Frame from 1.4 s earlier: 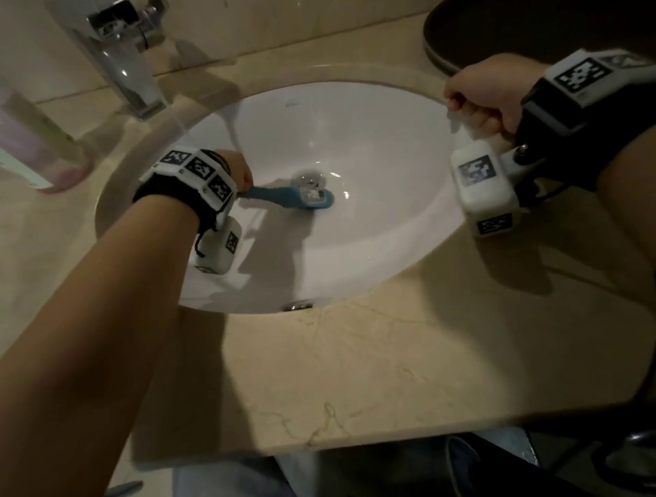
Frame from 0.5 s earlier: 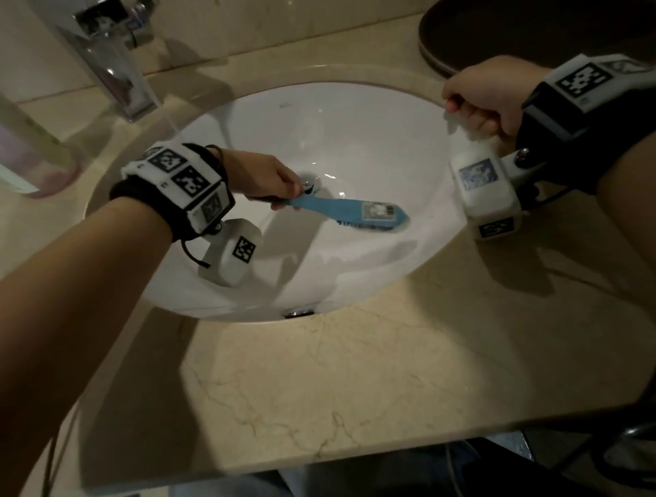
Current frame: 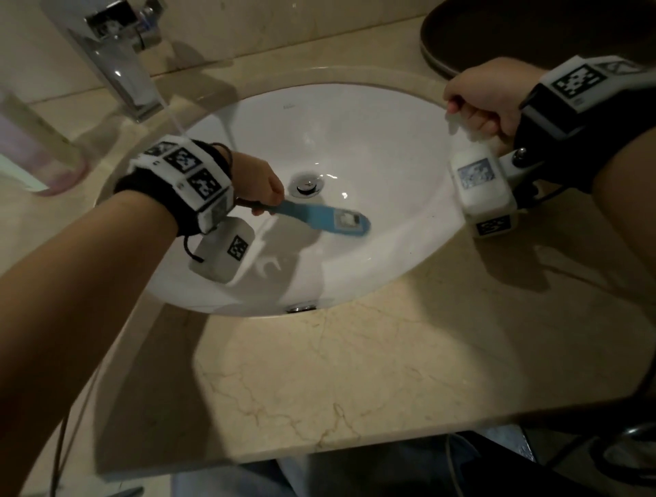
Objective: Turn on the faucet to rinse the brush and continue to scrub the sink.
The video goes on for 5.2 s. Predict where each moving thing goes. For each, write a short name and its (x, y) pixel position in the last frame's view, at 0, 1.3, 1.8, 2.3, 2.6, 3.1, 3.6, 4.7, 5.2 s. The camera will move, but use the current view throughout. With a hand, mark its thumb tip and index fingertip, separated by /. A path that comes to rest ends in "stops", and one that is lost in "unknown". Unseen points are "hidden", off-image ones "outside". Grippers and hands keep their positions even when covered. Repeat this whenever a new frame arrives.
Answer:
blue scrub brush: (305, 213) (298, 256) (254, 248) (271, 189) (333, 199) (250, 192) (260, 135) (309, 196) (282, 207)
left hand: (276, 198)/(273, 213) (260, 230)/(257, 244) (217, 222)/(224, 235) (240, 167)/(236, 177) (302, 181)/(303, 198) (233, 195)/(214, 195) (250, 133)/(269, 144) (116, 206)/(125, 197) (101, 201)/(120, 206)
right hand: (445, 100)/(448, 106) (447, 99)/(451, 106) (447, 98)/(449, 107) (448, 99)/(452, 106) (447, 97)/(452, 105) (443, 100)/(447, 109) (271, 136)/(273, 170) (340, 198)/(347, 200) (299, 194)/(305, 209)

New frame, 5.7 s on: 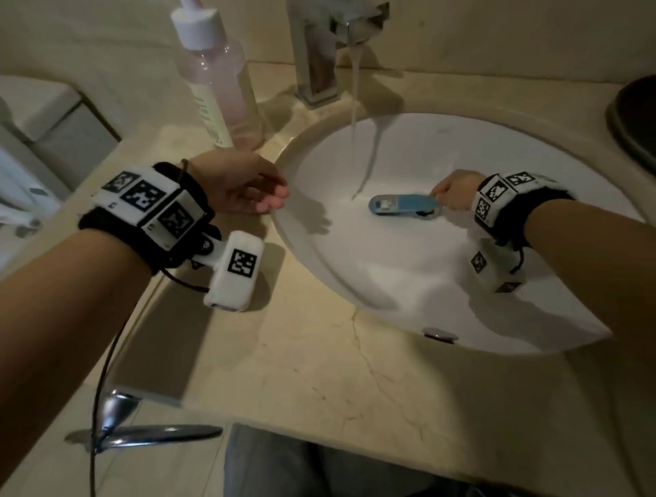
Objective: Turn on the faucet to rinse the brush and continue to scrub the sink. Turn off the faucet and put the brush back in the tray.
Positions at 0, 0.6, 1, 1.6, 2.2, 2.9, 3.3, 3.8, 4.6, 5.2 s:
blue scrub brush: (415, 205) (429, 229) (424, 248) (377, 167) (435, 222) (488, 264) (466, 166) (436, 83) (390, 103) (454, 130)
left hand: (278, 172)/(284, 184) (270, 155)/(280, 166) (269, 163)/(281, 171) (271, 158)/(283, 166) (269, 158)/(280, 169) (255, 166)/(284, 181) (289, 160)/(309, 168) outside outside outside
right hand: (436, 200)/(431, 201) (451, 227)/(443, 229) (447, 245)/(442, 256) (417, 165)/(392, 171) (458, 227)/(457, 230) (516, 257)/(510, 254) (478, 181)/(487, 199) (455, 109)/(472, 102) (403, 111)/(389, 123) (462, 141)/(480, 152)

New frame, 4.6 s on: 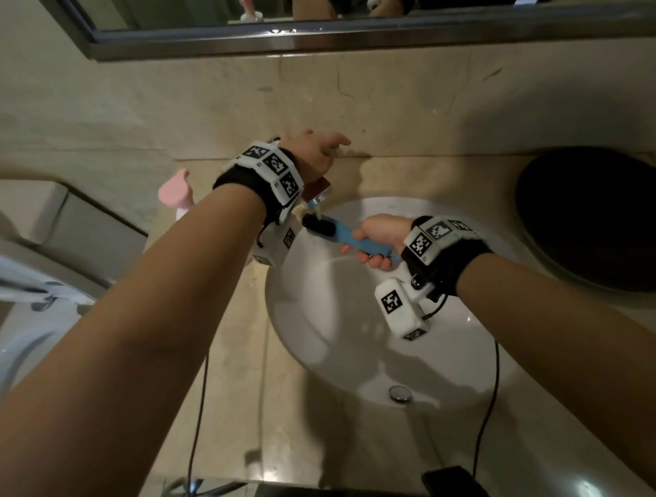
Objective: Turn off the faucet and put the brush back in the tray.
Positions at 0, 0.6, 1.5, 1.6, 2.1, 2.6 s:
blue scrub brush: (346, 235) (394, 253) (566, 240) (586, 237) (611, 224) (606, 219)
chrome faucet handle: (334, 153) (323, 152) (306, 152) stops
left hand: (327, 152)/(345, 137) (335, 163)/(349, 158) (545, 249)/(518, 258) (568, 258)/(549, 269) (573, 244)/(576, 248) (572, 233)/(563, 241)
right hand: (357, 237)/(348, 254) (400, 265)/(415, 265) (563, 257)/(548, 253) (572, 248)/(556, 244) (596, 227)/(605, 234) (600, 227)/(603, 233)

